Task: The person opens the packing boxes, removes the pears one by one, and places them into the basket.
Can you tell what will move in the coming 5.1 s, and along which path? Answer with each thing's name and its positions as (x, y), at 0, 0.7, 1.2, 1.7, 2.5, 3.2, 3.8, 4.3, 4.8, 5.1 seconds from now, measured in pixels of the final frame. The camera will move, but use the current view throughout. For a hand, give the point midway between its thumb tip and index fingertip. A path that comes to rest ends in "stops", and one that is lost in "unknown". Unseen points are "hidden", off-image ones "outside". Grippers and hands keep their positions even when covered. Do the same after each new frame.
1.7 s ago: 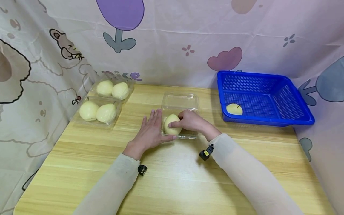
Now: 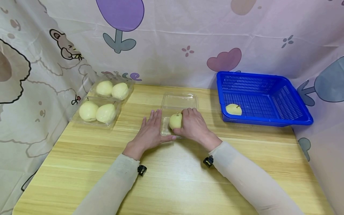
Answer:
pale yellow pear: (177, 122) (187, 110) (218, 87) (236, 84) (232, 94) (230, 96) stops
right hand: (175, 124) (185, 112) (217, 89) (235, 84) (231, 95) (229, 100) (229, 100) (229, 101) (229, 97) (235, 87)

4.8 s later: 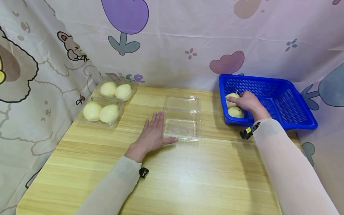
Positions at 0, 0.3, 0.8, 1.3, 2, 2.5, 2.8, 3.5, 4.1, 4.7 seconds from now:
open clear plastic clamshell box: (182, 118) (182, 118) (182, 118) (182, 118) (186, 123) (189, 127) (193, 132) (203, 142) (213, 153) (223, 159)
right hand: (231, 99) (238, 89) (229, 90) (193, 112) unknown

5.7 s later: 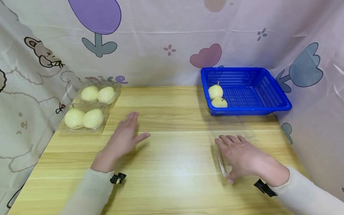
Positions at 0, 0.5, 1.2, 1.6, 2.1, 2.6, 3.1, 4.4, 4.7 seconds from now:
open clear plastic clamshell box: (236, 146) (249, 144) (268, 146) stops
closed clear box with two pears: (84, 118) (84, 118) (84, 118) (84, 118) (84, 118) (84, 118) (84, 118) (107, 118) (113, 118)
left hand: (138, 123) (117, 114) (106, 114) (101, 113) unknown
right hand: (219, 162) (234, 161) (255, 159) (259, 159) (249, 145) (225, 115) (211, 112) (199, 110) (188, 111)

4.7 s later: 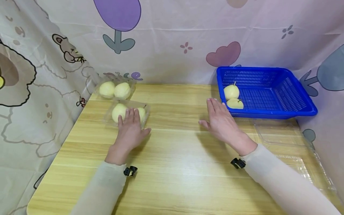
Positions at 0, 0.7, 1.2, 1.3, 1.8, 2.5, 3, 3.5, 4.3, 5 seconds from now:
closed clear box with two pears: (128, 114) (149, 115) (159, 115) (160, 115) (161, 115) (167, 115) (175, 115) stops
left hand: (138, 119) (159, 122) (167, 122) (166, 121) (143, 119) (151, 121) (159, 121) (160, 120) (153, 125) (169, 130)
right hand: (202, 111) (189, 116) (174, 125) (171, 126) (169, 126) unknown

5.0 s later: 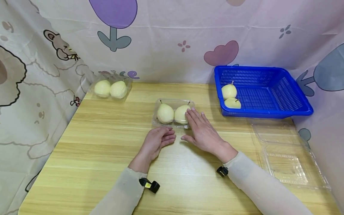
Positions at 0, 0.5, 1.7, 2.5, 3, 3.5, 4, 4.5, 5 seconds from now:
left hand: (166, 130) (176, 129) (180, 129) stops

